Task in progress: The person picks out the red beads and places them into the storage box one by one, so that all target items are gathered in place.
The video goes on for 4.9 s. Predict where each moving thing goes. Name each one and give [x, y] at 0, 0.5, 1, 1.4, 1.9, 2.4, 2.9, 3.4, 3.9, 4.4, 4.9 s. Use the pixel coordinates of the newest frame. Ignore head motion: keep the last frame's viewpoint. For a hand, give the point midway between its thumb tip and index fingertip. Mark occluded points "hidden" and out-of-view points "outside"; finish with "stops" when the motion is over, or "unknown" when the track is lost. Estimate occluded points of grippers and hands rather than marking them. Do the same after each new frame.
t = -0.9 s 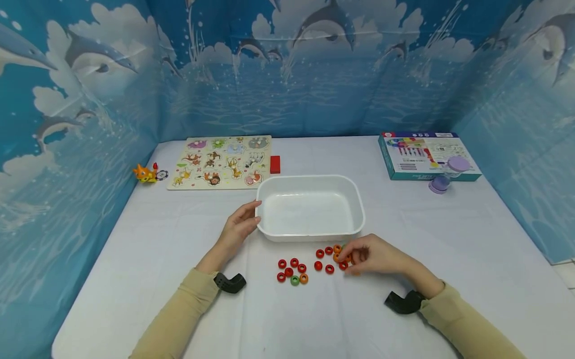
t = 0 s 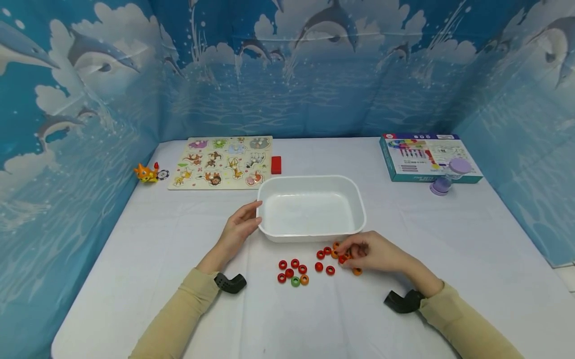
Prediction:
red bead: [342, 259] [324, 221] [273, 200] [272, 205] stops
red bead: [331, 270] [331, 270] [331, 270] [331, 270] [331, 270] [331, 270] [329, 269] [330, 249] [288, 196] [281, 203] [282, 204]
right hand: [350, 259] [331, 222] [279, 199] [278, 204] [307, 201] [341, 259] [337, 269] [338, 249] [295, 196] [288, 203] [298, 193]

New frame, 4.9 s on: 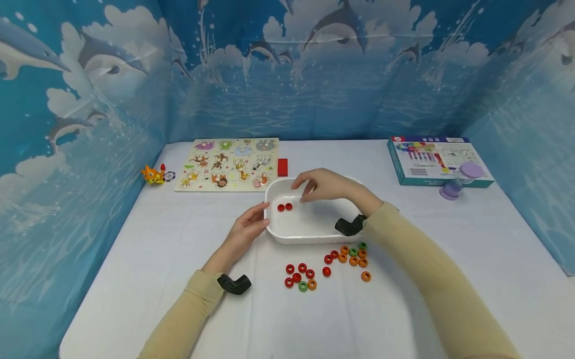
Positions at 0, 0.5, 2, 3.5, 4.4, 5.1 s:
red bead: [334, 254] [334, 254] [333, 244] [296, 206] stops
right hand: [305, 196] [345, 246] [342, 246] [305, 195] [341, 260] [338, 261]

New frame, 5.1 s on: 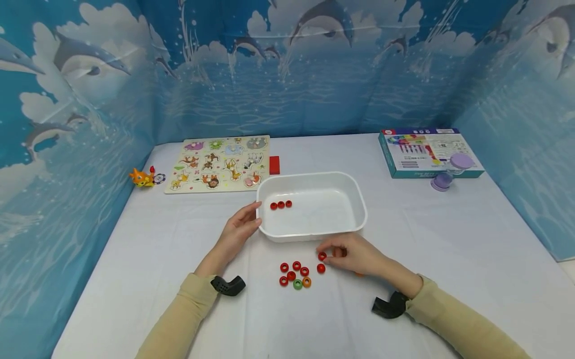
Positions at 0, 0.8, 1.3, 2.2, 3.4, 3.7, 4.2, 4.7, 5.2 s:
red bead: [322, 256] [325, 231] [298, 194] [295, 204] stops
red bead: [321, 268] [321, 268] [321, 268] [321, 268] [321, 268] [325, 269] [313, 205] [300, 196] [302, 203]
right hand: [331, 258] [334, 231] [306, 194] [306, 193] [327, 271] [332, 271] [323, 207] [311, 197] [311, 200]

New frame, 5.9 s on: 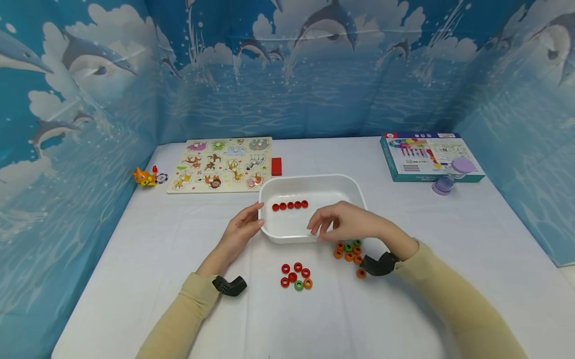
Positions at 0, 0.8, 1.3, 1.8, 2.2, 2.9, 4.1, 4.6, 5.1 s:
red bead: [305, 272] [305, 272] [308, 272] [301, 216] [277, 210] [275, 217] stops
red bead: [297, 267] [297, 267] [297, 267] [297, 267] [297, 267] [297, 267] [294, 268] [298, 263] [285, 204]
right hand: [323, 236] [315, 273] [316, 274] [309, 218] [286, 208] [281, 204] [302, 268] [305, 265] [293, 207]

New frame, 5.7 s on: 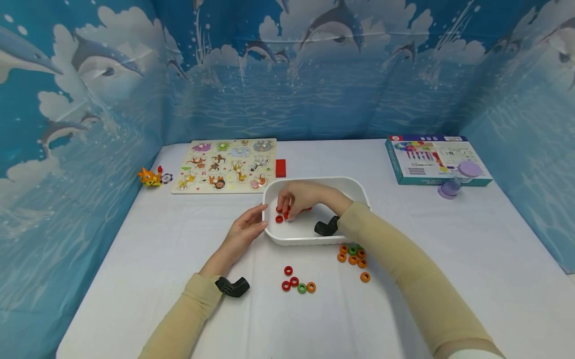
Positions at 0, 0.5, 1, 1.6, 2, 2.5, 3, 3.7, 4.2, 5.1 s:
red bead: [288, 270] [288, 270] [288, 270] [288, 270] [290, 270] [297, 242] [298, 202] [295, 217] stops
right hand: [292, 215] [292, 211] [304, 243] [297, 270] [296, 272] [305, 245] [304, 203] [301, 216] [304, 220] [300, 280]

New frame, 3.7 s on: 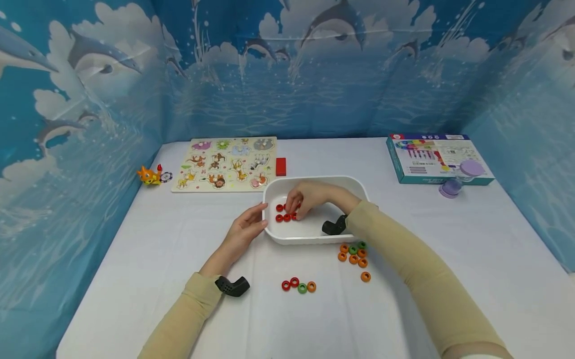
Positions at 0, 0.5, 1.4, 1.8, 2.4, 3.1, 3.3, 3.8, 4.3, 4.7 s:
red bead: [295, 282] [295, 282] [295, 282] [297, 277] [309, 208] [302, 216] stops
right hand: [300, 215] [304, 220] [299, 280] [302, 278] [314, 209] [308, 214] [308, 212] [301, 238] [293, 285] [295, 288]

